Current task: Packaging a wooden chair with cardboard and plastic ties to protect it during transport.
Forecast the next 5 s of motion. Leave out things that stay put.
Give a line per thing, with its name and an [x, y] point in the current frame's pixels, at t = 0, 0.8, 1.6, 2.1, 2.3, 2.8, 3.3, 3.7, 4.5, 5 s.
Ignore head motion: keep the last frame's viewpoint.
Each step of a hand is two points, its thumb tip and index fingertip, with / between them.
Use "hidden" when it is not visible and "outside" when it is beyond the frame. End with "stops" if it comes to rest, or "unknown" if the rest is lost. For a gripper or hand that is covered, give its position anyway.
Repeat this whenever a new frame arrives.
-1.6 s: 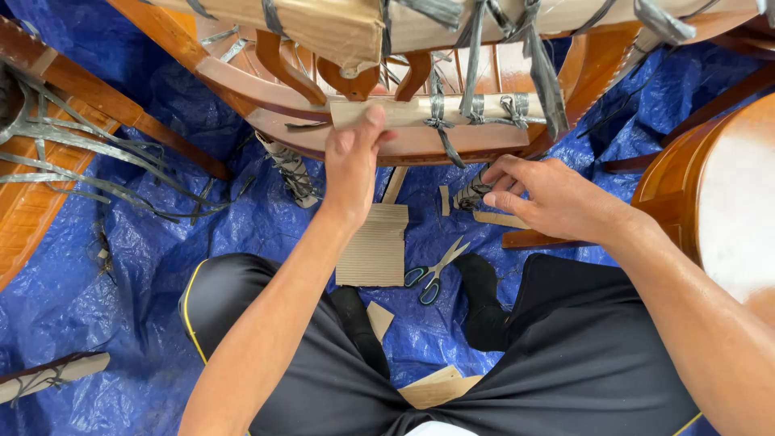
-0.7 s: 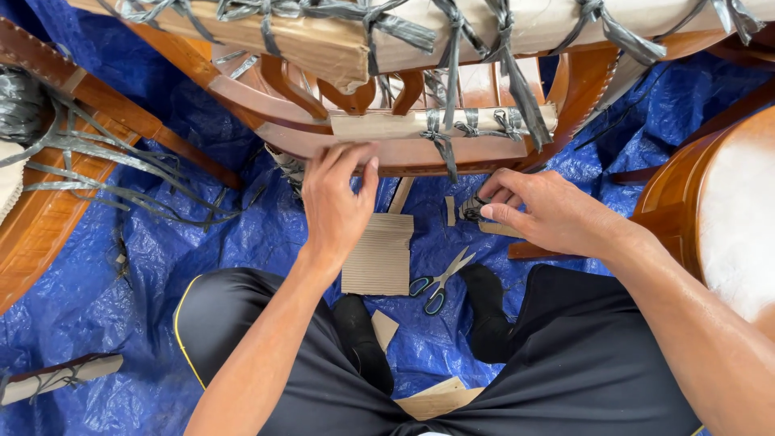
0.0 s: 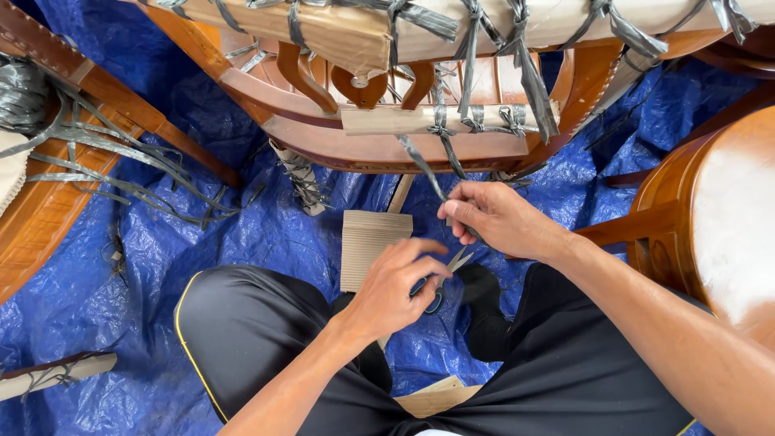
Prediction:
gray plastic tie strip: [441, 196] [434, 215] [454, 194] [460, 190] [458, 191] [457, 192] [450, 188] [455, 187] [455, 194] [460, 207]
left hand: [436, 281]/[444, 274] [505, 363]/[488, 344] [446, 176]/[442, 177] [452, 197]/[445, 204] [449, 196]/[442, 205] [449, 198]/[440, 206] [446, 181]/[447, 176] [453, 188]/[443, 192] [451, 185]/[442, 183] [456, 192]/[445, 192]
right hand: [448, 207]/[445, 221] [445, 223]/[442, 234] [460, 208]/[461, 205] [470, 190]/[469, 196] [472, 185]/[463, 188] [470, 185]/[466, 191] [460, 197]/[463, 191] [462, 188]/[469, 177] [462, 190]/[467, 179] [466, 196]/[474, 188]

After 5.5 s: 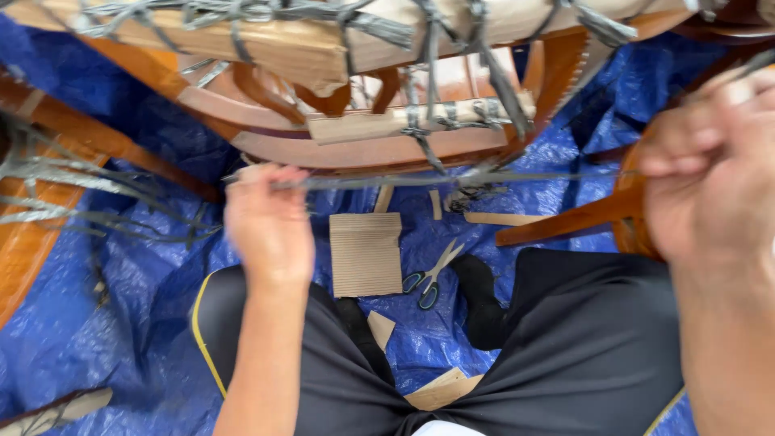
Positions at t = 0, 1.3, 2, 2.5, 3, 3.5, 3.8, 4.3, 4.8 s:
gray plastic tie strip: [412, 180] [375, 228] [333, 177] [335, 194] [335, 90] [339, 204] [317, 165] [319, 156] [322, 139]
thin gray plastic tie strip: [753, 65] [637, 201] stops
left hand: [253, 172]/[257, 177] [301, 148]/[286, 141] [326, 128]/[332, 127] [312, 137]/[302, 135] [335, 136]/[319, 97] [321, 132]/[313, 122] [319, 156]/[310, 148] [312, 172]/[316, 154] [321, 174]/[323, 156]
right hand: [729, 97]/[720, 129] [381, 223]/[371, 235] [338, 146]/[341, 151] [336, 129]/[334, 120] [348, 121]/[336, 139] [340, 128]/[337, 144] [333, 159]/[321, 169] [335, 117]/[327, 139] [327, 85]/[314, 107]

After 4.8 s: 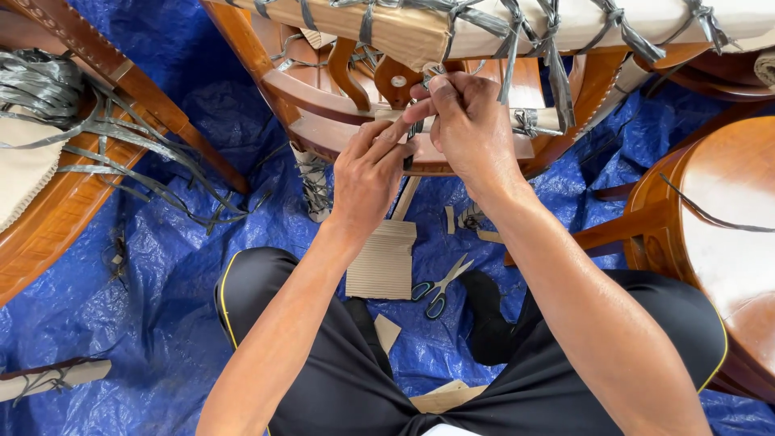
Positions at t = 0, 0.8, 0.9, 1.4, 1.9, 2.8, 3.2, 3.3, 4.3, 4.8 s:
gray plastic tie strip: [414, 127] [429, 116] [427, 114] [433, 98] hidden hidden [417, 113] [413, 118] [410, 130] [410, 138]
left hand: [402, 160]/[410, 143] [405, 150]/[405, 141] [408, 150]/[403, 142] [384, 156]/[395, 145] [407, 149]/[400, 144] [397, 151]/[404, 145] [416, 158]/[414, 149] [415, 152]/[414, 141] [406, 156]/[408, 159] [407, 159]/[402, 152]
right hand: [436, 80]/[416, 98] [438, 145]/[428, 142] [429, 140]/[426, 132] [431, 135]/[429, 122] [404, 148]/[401, 138] [399, 149]/[394, 145] [413, 155]/[405, 163] [412, 157]/[410, 157] [418, 166]/[425, 163] [421, 135]/[418, 124]

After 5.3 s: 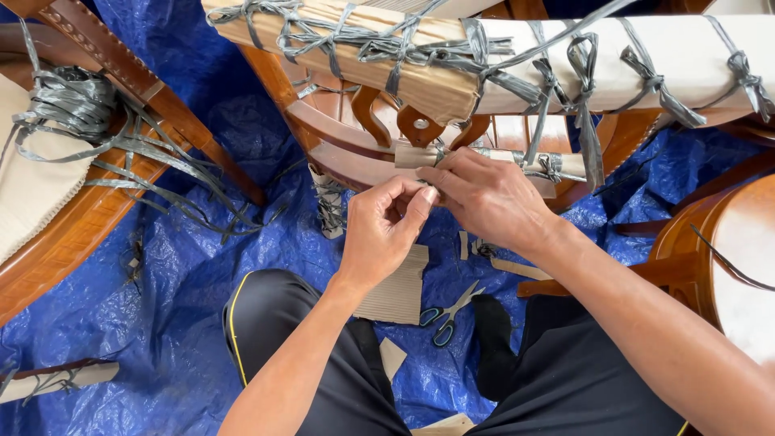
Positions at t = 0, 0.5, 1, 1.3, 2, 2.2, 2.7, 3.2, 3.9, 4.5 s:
left hand: [431, 191]/[431, 204] [436, 188]/[436, 166] [425, 184]/[429, 176] [436, 183]/[437, 175] [419, 171]/[424, 176] [429, 179]/[430, 178] [426, 177]/[426, 180] [426, 179]/[425, 183] [438, 182]/[433, 176] [437, 190]/[434, 187]
right hand: [439, 197]/[426, 167] [445, 183]/[451, 180] [446, 178]/[456, 174] [452, 195]/[446, 176] [477, 154]/[468, 147] [470, 154]/[470, 147] [464, 151]/[466, 141] [452, 165]/[451, 154] [447, 173]/[446, 161] [446, 170]/[454, 165]

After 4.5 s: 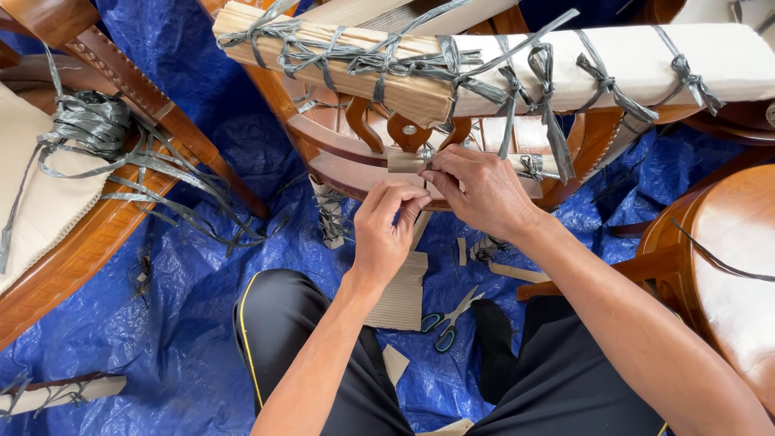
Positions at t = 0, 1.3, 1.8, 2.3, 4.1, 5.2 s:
gray plastic tie strip: [427, 155] [424, 167] [424, 162] [436, 161] [409, 165] [409, 165]
left hand: [421, 194]/[417, 191] [413, 174]/[418, 158] [421, 175]/[419, 165] [424, 173]/[419, 168] [214, 318]/[252, 298] outside/[172, 420]
right hand: [429, 175]/[437, 170] [436, 178]/[437, 166] [439, 176]/[437, 168] [459, 171]/[455, 165] [541, 184]/[550, 189] unknown

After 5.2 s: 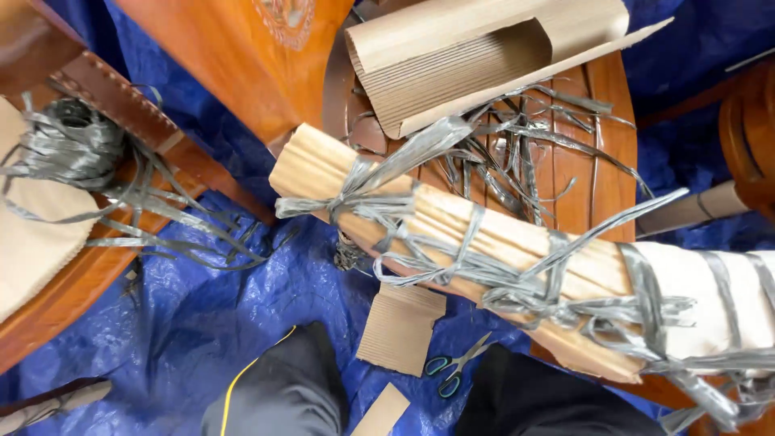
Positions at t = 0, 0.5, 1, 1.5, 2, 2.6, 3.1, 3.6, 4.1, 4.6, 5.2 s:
square corrugated cardboard piece: [401, 327] [401, 327] [401, 327] [401, 327] [426, 227] [388, 230] [354, 206] [381, 237] [335, 217] [247, 142] [220, 135]
scissors with black and teal handles: [460, 361] [460, 361] [460, 361] [460, 361] [475, 250] [478, 248] [481, 247] [478, 239] [451, 244] [393, 285] [368, 256]

